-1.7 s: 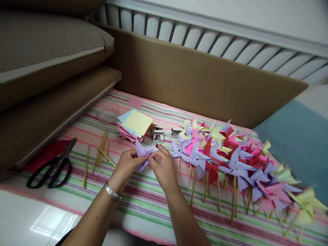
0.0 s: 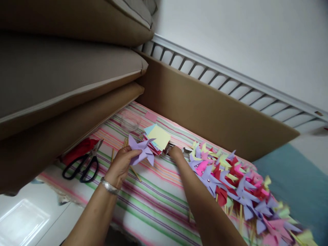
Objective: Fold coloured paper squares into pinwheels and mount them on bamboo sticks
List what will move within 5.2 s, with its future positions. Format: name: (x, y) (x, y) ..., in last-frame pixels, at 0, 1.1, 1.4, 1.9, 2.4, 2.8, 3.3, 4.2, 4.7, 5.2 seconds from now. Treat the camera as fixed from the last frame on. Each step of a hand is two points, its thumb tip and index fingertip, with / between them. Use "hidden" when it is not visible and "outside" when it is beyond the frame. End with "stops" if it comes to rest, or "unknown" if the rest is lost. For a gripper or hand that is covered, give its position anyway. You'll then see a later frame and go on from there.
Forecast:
purple paper pinwheel: (142, 150) (148, 154) (150, 154) (158, 155) (173, 162) (175, 165) (176, 166) (179, 168) stops
left hand: (145, 151)/(144, 148) (150, 155)/(149, 151) (152, 156)/(151, 153) (160, 156)/(158, 152) (177, 165)/(174, 162) (182, 167)/(180, 165) (182, 170)/(180, 167) (183, 171)/(181, 168) stops
right hand: (168, 150)/(170, 149) (166, 186)/(161, 183) (165, 184)/(161, 183) (172, 178)/(169, 178) (186, 172)/(184, 173) (181, 172)/(180, 172) (181, 172)/(180, 172) (182, 172)/(183, 172) stops

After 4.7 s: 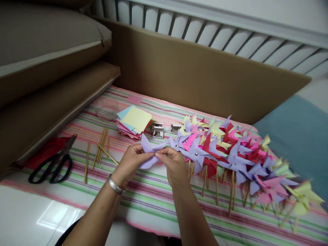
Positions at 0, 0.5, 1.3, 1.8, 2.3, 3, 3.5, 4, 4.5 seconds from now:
purple paper pinwheel: (152, 151) (152, 151) (150, 151) (149, 181) (123, 173) (166, 166) (158, 167) (157, 165) (156, 165)
bamboo stick: (108, 154) (108, 154) (108, 154) (99, 156) (125, 156) (165, 157) (161, 159) stops
left hand: (156, 154)/(156, 149) (156, 153)/(156, 149) (154, 152)/(154, 148) (143, 176)/(147, 173) (119, 167)/(123, 166) (161, 162)/(163, 161) (152, 159)/(155, 160) (152, 160)/(154, 159) (151, 159)/(153, 159)
right hand: (156, 153)/(158, 153) (155, 154)/(158, 154) (157, 153)/(159, 151) (131, 157)/(134, 159) unknown

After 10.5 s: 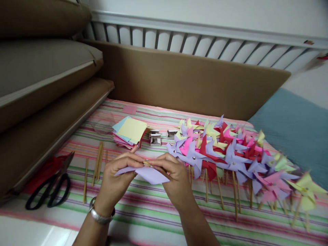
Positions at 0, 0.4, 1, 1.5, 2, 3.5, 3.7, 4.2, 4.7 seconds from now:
purple paper pinwheel: (147, 174) (147, 173) (147, 173) (147, 171) (147, 171) (160, 201) (175, 224) (227, 181) (217, 166)
bamboo stick: (153, 167) (152, 166) (152, 165) (151, 164) (150, 163) (184, 209) (191, 230) (224, 212) (213, 193)
left hand: (143, 168)/(145, 167) (143, 168)/(146, 168) (143, 166)/(145, 167) (142, 166)/(145, 166) (141, 165)/(144, 166) (166, 211)/(152, 177) (187, 232)/(165, 183) outside unknown
right hand: (152, 165)/(146, 162) (152, 164)/(146, 161) (152, 163)/(146, 161) (152, 167)/(145, 162) (152, 167)/(144, 161) (196, 217)/(191, 214) (204, 239)/(201, 240) (223, 218)/(218, 215) (214, 199)/(212, 192)

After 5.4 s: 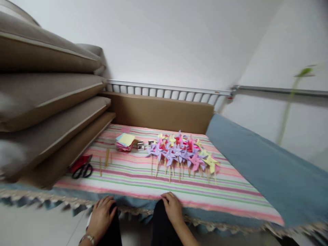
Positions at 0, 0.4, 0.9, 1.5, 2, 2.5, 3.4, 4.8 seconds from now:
yellow paper square: (127, 139) (127, 139) (127, 139) (128, 139) (129, 138) (128, 139) (137, 150) (140, 152)
left hand: (115, 207)/(116, 203) (117, 186)/(120, 184) (125, 145)/(127, 139) (126, 146)/(128, 140) (128, 141)/(127, 141) (126, 141)/(127, 141) (132, 150)/(135, 150) (138, 154)/(136, 152)

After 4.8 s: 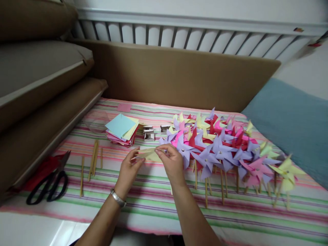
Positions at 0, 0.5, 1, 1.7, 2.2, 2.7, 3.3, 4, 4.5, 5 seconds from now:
yellow paper square: (149, 154) (135, 155) (129, 151) (137, 157) (138, 157) (140, 160) (143, 159) (125, 152) (131, 153) (139, 154)
left hand: (145, 159)/(141, 152) (131, 152)/(136, 148) (128, 152)/(129, 148) (139, 156)/(138, 153) (144, 160)/(141, 152) (141, 162)/(139, 154) (143, 159)/(144, 158) (123, 152)/(124, 152) (130, 154)/(130, 153) (140, 158)/(139, 158)
right hand: (157, 149)/(156, 150) (147, 164)/(136, 165) (134, 168)/(130, 167) (142, 160)/(141, 161) (143, 158)/(143, 160) (144, 158)/(148, 147) (145, 158)/(149, 145) (137, 166)/(132, 163) (138, 165)/(133, 166) (141, 161)/(141, 163)

